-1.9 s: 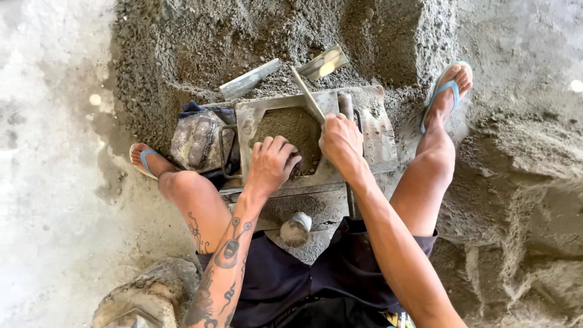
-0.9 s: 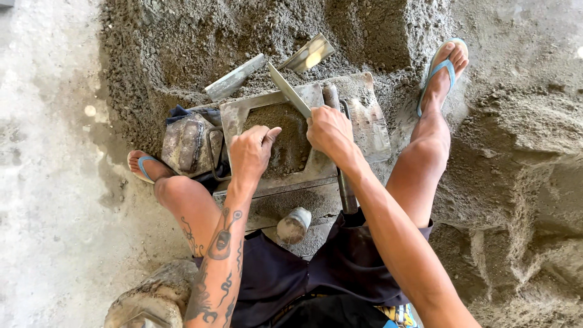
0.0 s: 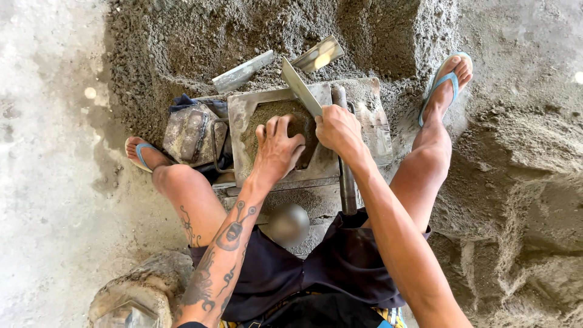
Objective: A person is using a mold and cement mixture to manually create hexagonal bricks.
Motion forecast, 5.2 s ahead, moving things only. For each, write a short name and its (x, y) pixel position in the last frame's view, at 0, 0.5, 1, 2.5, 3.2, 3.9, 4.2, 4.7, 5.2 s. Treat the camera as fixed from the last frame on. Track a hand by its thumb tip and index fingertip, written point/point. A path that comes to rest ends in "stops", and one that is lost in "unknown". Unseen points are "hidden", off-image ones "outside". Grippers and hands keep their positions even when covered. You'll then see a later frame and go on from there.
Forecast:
flat rectangular metal scraper: (302, 88) (302, 89) (301, 90) (302, 91) (303, 89) (302, 90) (248, 157) (304, 130) (311, 125)
left hand: (302, 149)/(300, 146) (301, 168)/(303, 167) (297, 170)/(303, 168) (290, 174)/(292, 169) (292, 127)/(286, 121) (260, 104)/(264, 103) (197, 118)/(197, 107) (252, 125)/(249, 105) (246, 130)/(240, 105)
right hand: (318, 121)/(323, 124) (318, 122)/(322, 125) (318, 122)/(322, 125) (319, 124)/(318, 125) (318, 122)/(322, 126) (315, 117)/(321, 119) (261, 168)/(277, 170) (304, 137)/(324, 148) (312, 131)/(319, 141)

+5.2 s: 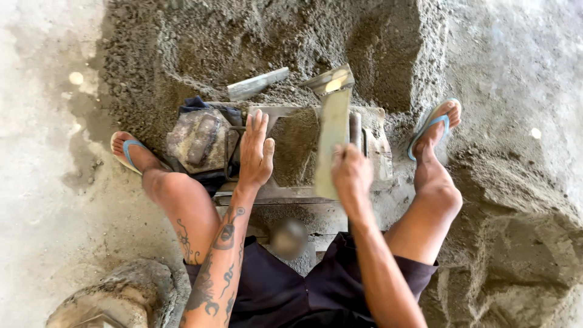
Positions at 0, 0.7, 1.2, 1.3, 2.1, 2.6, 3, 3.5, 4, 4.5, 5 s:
flat rectangular metal scraper: (333, 144) (263, 159) (361, 165) (361, 169) (280, 155) (512, 242) (468, 310) (458, 292) stops
hexagonal metal press lid: (200, 140) (200, 140) (200, 140) (200, 140) (200, 140) (200, 140) (200, 140) (200, 140) (200, 140) (200, 140) (189, 133)
left hand: (273, 140)/(268, 115) (206, 146)/(212, 112) (279, 133)/(275, 111) (281, 134)/(276, 112) (289, 127)/(284, 107) (559, 245)/(551, 206) (468, 249)/(446, 244) (458, 259)/(433, 251) (480, 272)/(480, 269) (373, 155)/(376, 151) (209, 150)/(187, 145)
right hand: (335, 150)/(339, 159) (273, 166)/(275, 177) (366, 169)/(363, 179) (364, 172)/(363, 182) (298, 156)/(298, 169) (509, 258)/(492, 267) (473, 317)/(461, 320) (448, 306)/(440, 295) outside (409, 167)/(402, 164) (219, 129)/(201, 120)

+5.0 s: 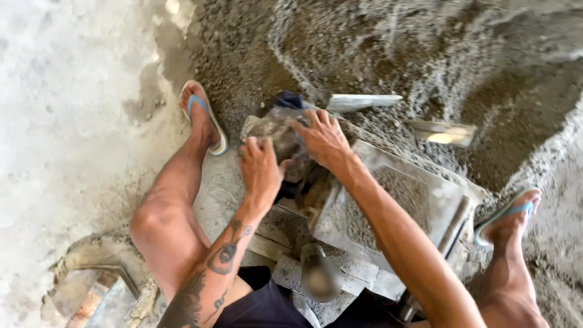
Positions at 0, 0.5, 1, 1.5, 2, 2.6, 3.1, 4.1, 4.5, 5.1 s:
hexagonal metal press lid: (276, 137) (276, 119) (391, 209) (397, 220) (387, 216) stops
metal pipe: (437, 255) (437, 255) (437, 255) (437, 255) (437, 255) (432, 261) (402, 266) (428, 268) (408, 282) outside
left hand: (288, 163)/(269, 149) (282, 139)/(267, 120) (383, 221)/(393, 196) (382, 227)/(397, 209) (382, 224)/(393, 202) (352, 193)/(308, 160) (358, 194)/(306, 157) (351, 209)/(305, 155) stops
right hand: (308, 145)/(294, 128) (301, 130)/(294, 110) (398, 231)/(414, 203) (401, 241)/(417, 220) (393, 233)/(406, 212) (435, 277)/(414, 280) (408, 279)/(386, 303) (415, 305)/outside (411, 291)/(391, 321) outside

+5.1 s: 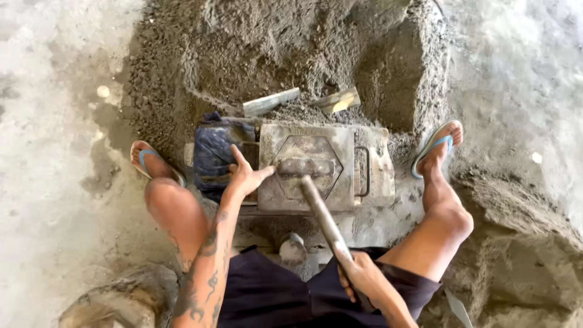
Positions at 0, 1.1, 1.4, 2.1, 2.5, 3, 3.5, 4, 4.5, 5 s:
hexagonal metal press lid: (306, 167) (306, 167) (306, 167) (306, 167) (306, 167) (306, 167) (306, 212) (304, 255) (303, 267) (303, 267)
square metal mold with hexagonal cavity: (306, 169) (306, 169) (306, 169) (306, 169) (306, 169) (304, 169) (306, 210) (304, 252) (300, 242) (299, 241)
metal pipe: (335, 239) (328, 151) (313, 184) (394, 192) (386, 174) stops
left hand: (275, 164)/(230, 143) (260, 151)/(233, 147) (272, 162)/(230, 146) (268, 161)/(234, 148) (267, 161)/(234, 148) (237, 147)/(245, 169) (240, 192)/(242, 206) (238, 225)/(246, 248) (248, 223)/(248, 239) (248, 218)/(245, 232)
right hand: (335, 237)/(345, 268) (329, 167)/(317, 197) (314, 195)/(309, 219) (401, 193)/(388, 215) (390, 185)/(383, 205) (389, 171)/(394, 177) (357, 182)/(355, 187) (361, 222)/(361, 229) (344, 224)/(340, 226) (341, 219)/(347, 222)

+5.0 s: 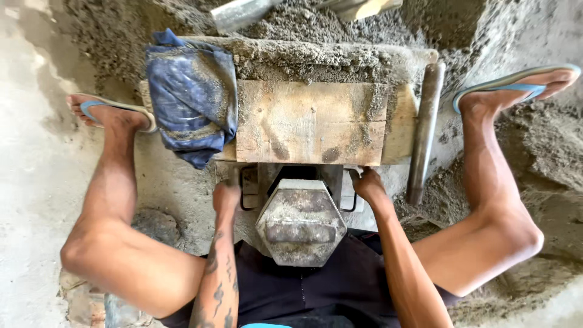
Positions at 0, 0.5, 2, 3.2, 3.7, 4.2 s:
hexagonal metal press lid: (301, 228) (300, 226) (164, 97) (179, 97) (179, 97) hidden
hexagonal cement brick: (301, 220) (301, 220) (301, 220) (300, 208) outside hidden
left hand: (237, 173)/(235, 186) (300, 244)/(298, 214) (187, 103)/(155, 93) (242, 194)/(260, 181) outside/(31, 31) unknown
right hand: (350, 172)/(357, 173) (313, 237)/(311, 212) (183, 87)/(170, 79) (351, 172)/(335, 172) unknown

